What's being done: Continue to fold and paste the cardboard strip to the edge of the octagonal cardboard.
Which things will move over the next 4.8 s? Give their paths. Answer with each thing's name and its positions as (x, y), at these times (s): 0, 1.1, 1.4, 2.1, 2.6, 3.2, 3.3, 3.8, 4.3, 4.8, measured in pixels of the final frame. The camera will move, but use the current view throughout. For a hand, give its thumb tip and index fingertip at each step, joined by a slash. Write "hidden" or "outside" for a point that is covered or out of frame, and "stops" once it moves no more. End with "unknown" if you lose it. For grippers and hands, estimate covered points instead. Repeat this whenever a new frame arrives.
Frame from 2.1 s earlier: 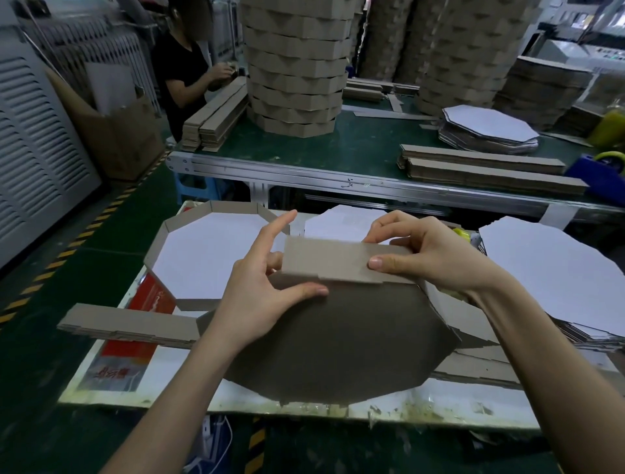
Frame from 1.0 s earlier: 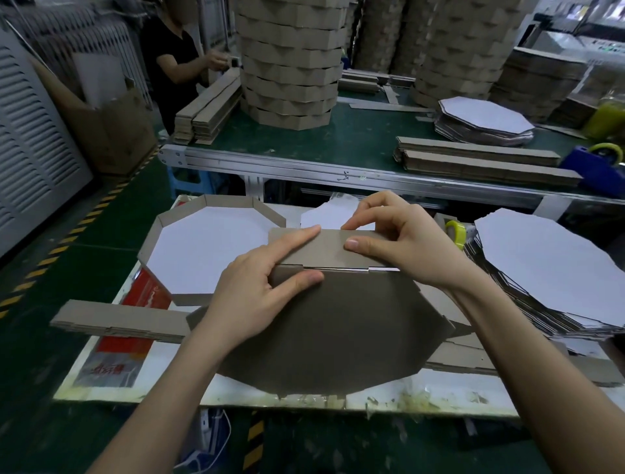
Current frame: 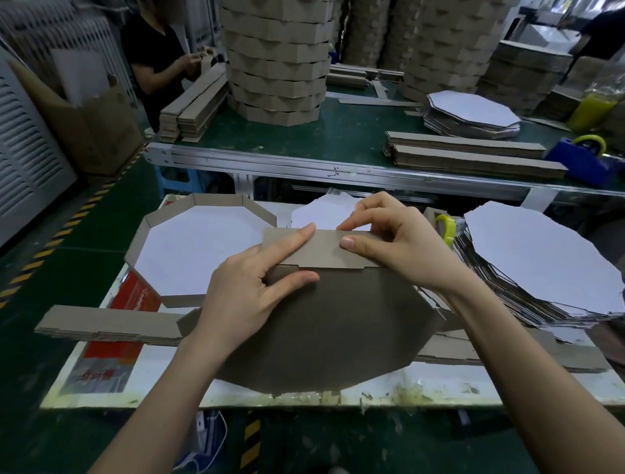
octagonal cardboard panel: (324, 328) (330, 331) (329, 332) (324, 335) (327, 338) (325, 341) (323, 342) (325, 344) (311, 349) (311, 361)
creased cardboard strip: (330, 249) (332, 250) (334, 253) (335, 255) (334, 258) (332, 263) (330, 264) (343, 264) (347, 262) (355, 272)
piece of clear tape: (337, 197) (342, 196) (343, 197) (352, 200) (346, 200) (334, 205) (335, 202) (377, 190) (344, 263) (337, 293)
left hand: (314, 274)/(313, 223) (311, 269)/(316, 223) (329, 272)/(334, 233) (326, 283)/(312, 220) (330, 284)/(314, 223) (325, 283)/(328, 240) (323, 285)/(328, 244) (329, 279)/(338, 254) (324, 282)/(314, 246) (323, 289)/(352, 256)
right hand: (342, 243)/(339, 232) (346, 246)/(342, 235) (346, 246)/(344, 236) (355, 243)/(353, 238) (349, 245)/(348, 239) (340, 249)/(337, 245) (341, 251)/(338, 246) (383, 208)/(378, 188) (374, 290)/(344, 285) (366, 314)/(341, 314)

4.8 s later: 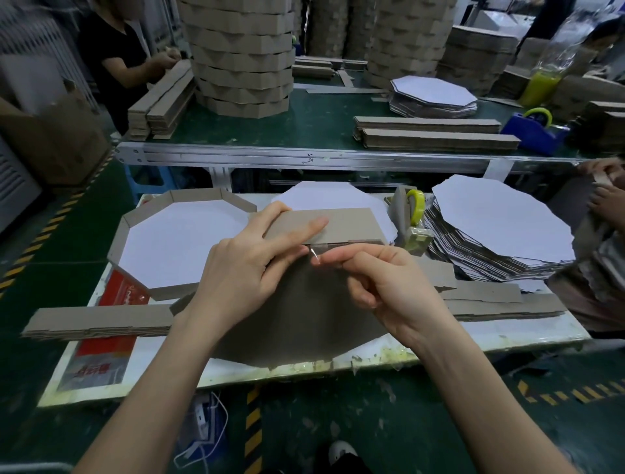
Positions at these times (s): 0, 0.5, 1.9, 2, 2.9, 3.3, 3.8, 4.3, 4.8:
octagonal cardboard panel: (298, 307) (298, 305) (308, 302) (307, 302) (312, 286) (296, 288) (285, 297) (292, 299) (299, 295)
creased cardboard strip: (329, 226) (329, 225) (331, 235) (330, 235) (337, 224) (307, 230) (289, 235) (314, 240) (329, 238)
left hand: (303, 244)/(325, 212) (305, 243)/(325, 221) (328, 247)/(322, 230) (326, 251)/(323, 228) (342, 264)/(318, 171) (261, 282)/(235, 206) (255, 285)/(230, 229) (313, 249)/(315, 225) (304, 247)/(305, 222)
right hand: (343, 264)/(320, 262) (342, 273)/(316, 272) (343, 257)/(337, 221) (345, 257)/(337, 220) (365, 213)/(367, 237) (337, 215)/(335, 217) (315, 225)/(317, 226) (324, 225)/(323, 230) (389, 309)/(386, 266)

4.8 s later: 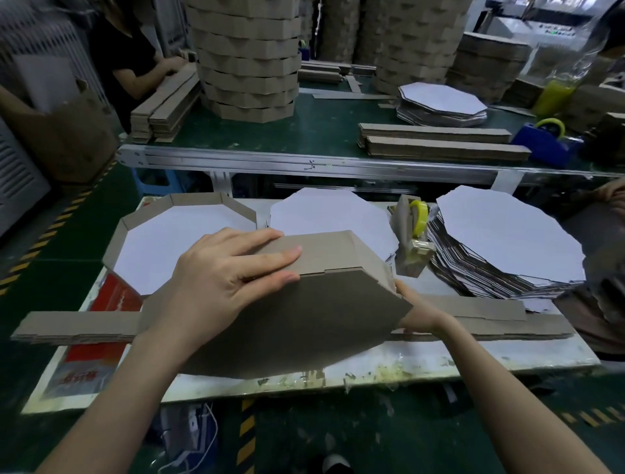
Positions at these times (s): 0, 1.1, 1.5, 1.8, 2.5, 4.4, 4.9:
octagonal cardboard panel: (281, 321) (279, 308) (279, 301) (276, 299) (282, 299) (313, 290) (323, 283)
creased cardboard strip: (322, 253) (328, 237) (323, 234) (318, 229) (316, 235) (329, 233) (337, 226)
left hand: (288, 269)/(292, 241) (279, 253)/(279, 227) (272, 248)/(274, 225) (273, 242)/(269, 221) (286, 244)/(290, 221) (298, 248)/(300, 223) (307, 244)/(308, 218)
right hand: (385, 326)/(384, 281) (386, 301)/(377, 286) (415, 296)/(410, 272) (402, 302)/(405, 273) (472, 305)/(475, 289) (415, 246)/(426, 248) (426, 237)/(425, 238)

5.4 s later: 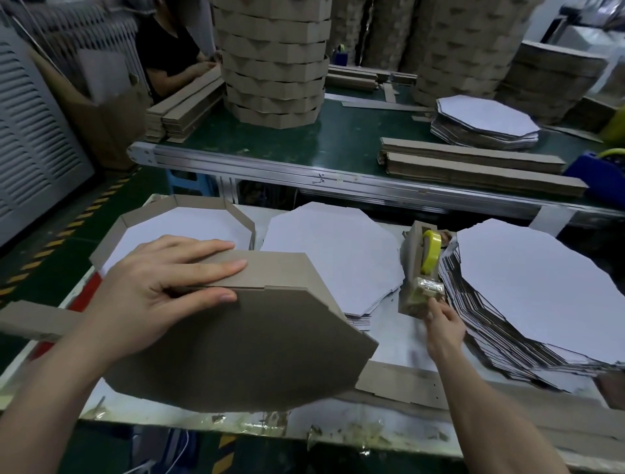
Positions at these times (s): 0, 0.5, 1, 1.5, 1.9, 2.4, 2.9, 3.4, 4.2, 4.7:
octagonal cardboard panel: (239, 347) (242, 352) (208, 391) (170, 423) (172, 433) (173, 432) (160, 441) (172, 429) (192, 424) (223, 429)
creased cardboard strip: (275, 271) (275, 275) (263, 296) (233, 317) (243, 327) (246, 326) (237, 334) (245, 329) (223, 331) (270, 332)
piece of clear tape: (431, 295) (423, 301) (324, 219) (209, 325) (197, 346) (201, 355) (209, 357) hidden hidden hidden
left hand: (227, 292)/(245, 254) (229, 294)/(242, 262) (210, 314)/(231, 272) (192, 345)/(188, 278) (179, 353)/(219, 307) (176, 356)/(220, 313) (194, 354)/(223, 314) (213, 357)/(224, 315) (308, 385)/(300, 256) (214, 398)/(213, 267)
right hand: (426, 304)/(427, 307) (418, 306)/(417, 308) (322, 223)/(337, 194) (241, 359)/(199, 340) (227, 391)/(176, 371) (224, 397)/(186, 375) (230, 384)/(194, 365) (246, 407)/(198, 441) (276, 332)/(270, 296) (315, 321)/(310, 317)

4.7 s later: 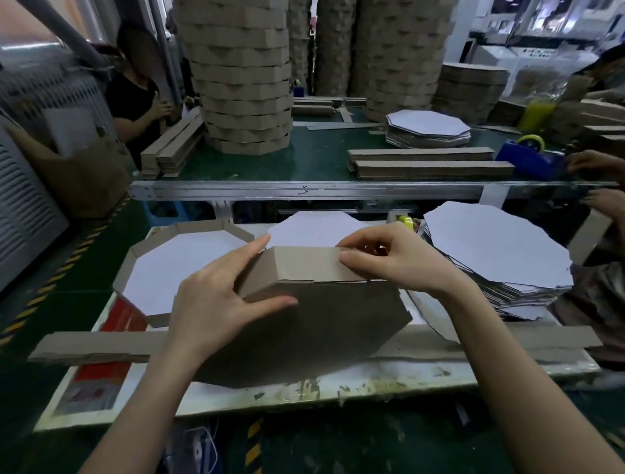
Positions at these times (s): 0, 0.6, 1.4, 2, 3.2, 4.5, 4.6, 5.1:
octagonal cardboard panel: (296, 330) (286, 329) (287, 328) (286, 325) (333, 282) (304, 295) (292, 304) (266, 334)
creased cardboard strip: (314, 264) (292, 273) (292, 271) (296, 268) (347, 228) (324, 237) (316, 241) (293, 258)
piece of clear tape: hidden hidden hidden hidden hidden (358, 211) (345, 197) (283, 268)
left hand: (293, 298)/(266, 232) (283, 298)/(272, 251) (275, 285)/(275, 251) (272, 282)/(283, 259) (322, 237)/(325, 224) (298, 249)/(305, 231) (281, 259)/(293, 236) (268, 282)/(257, 246)
right hand: (341, 254)/(337, 253) (307, 256)/(309, 263) (297, 253)/(300, 262) (298, 248)/(299, 261) (405, 245)/(407, 251) (363, 205)/(375, 178) (355, 187)/(359, 170) (290, 271)/(305, 263)

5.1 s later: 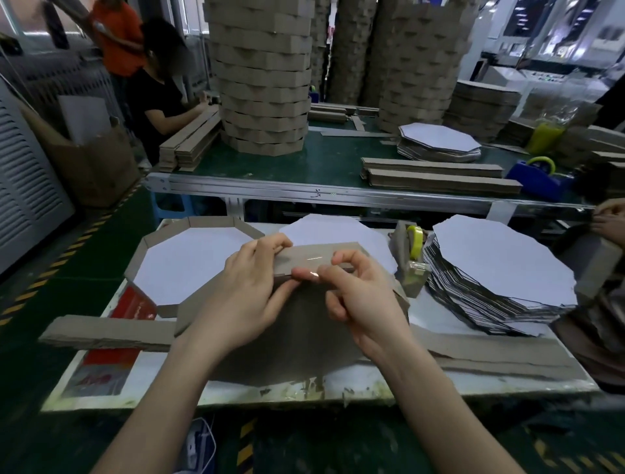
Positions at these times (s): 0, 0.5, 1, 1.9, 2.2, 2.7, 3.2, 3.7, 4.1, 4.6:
octagonal cardboard panel: (291, 329) (291, 336) (289, 331) (296, 324) (296, 322) (321, 318) (316, 324) (316, 320) (319, 321) (333, 303)
creased cardboard strip: (322, 258) (328, 263) (326, 258) (332, 256) (338, 257) (356, 249) (319, 268) (329, 265) (333, 271) (349, 247)
piece of clear tape: (313, 267) (316, 284) (310, 280) hidden hidden hidden hidden hidden hidden hidden
left hand: (296, 279)/(288, 243) (292, 282)/(314, 251) (295, 272)/(315, 249) (319, 278)/(318, 250) (333, 297)/(321, 226) (358, 271)/(334, 208) (291, 289)/(277, 251) (319, 281)/(320, 249) (320, 284)/(330, 261) (327, 260)/(331, 238)
right hand: (319, 270)/(335, 263) (323, 283)/(339, 280) (320, 280)/(336, 288) (382, 231)/(386, 220) (359, 246)/(347, 251) (384, 241)/(394, 272) (346, 256)/(344, 265) (345, 255)/(344, 262) (344, 262)/(352, 274) (415, 255)/(411, 256)

